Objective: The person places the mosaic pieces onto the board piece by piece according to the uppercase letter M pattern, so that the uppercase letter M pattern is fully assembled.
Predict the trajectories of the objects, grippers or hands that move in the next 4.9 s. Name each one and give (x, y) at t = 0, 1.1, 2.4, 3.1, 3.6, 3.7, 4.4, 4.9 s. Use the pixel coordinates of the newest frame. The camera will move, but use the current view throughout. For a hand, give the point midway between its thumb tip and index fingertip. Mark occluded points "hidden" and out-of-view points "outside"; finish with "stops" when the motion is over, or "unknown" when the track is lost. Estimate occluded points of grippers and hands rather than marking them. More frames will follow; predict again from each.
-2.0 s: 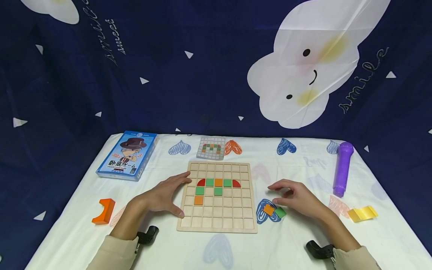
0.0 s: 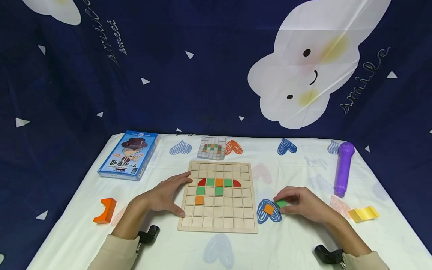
green square mosaic tile: (281, 203) (267, 198) (240, 193) stops
right hand: (273, 208) (262, 202) (236, 195) (233, 196) (233, 196) (233, 196) (233, 198) (244, 200)

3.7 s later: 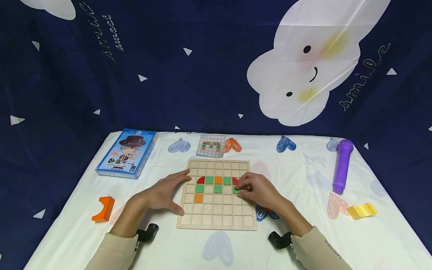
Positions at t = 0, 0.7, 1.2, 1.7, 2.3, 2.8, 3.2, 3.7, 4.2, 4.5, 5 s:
orange square mosaic tile: (268, 208) (268, 208) (268, 208) (268, 208) (268, 208) (268, 208) (268, 208) (269, 210) (269, 203) (270, 200) (265, 198)
right hand: (232, 194) (232, 196) (243, 198) (267, 203) (270, 210) (268, 211) (266, 211) (264, 211) (265, 206) (266, 202) (262, 201)

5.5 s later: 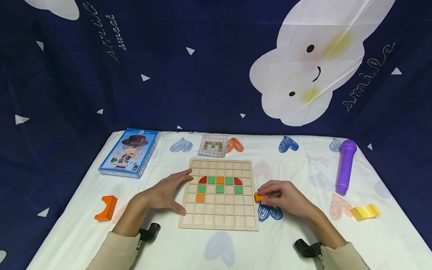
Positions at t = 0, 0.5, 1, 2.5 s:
orange square mosaic tile: (259, 197) (250, 197) (242, 198) hidden
right hand: (255, 199) (246, 199) (238, 201) unknown

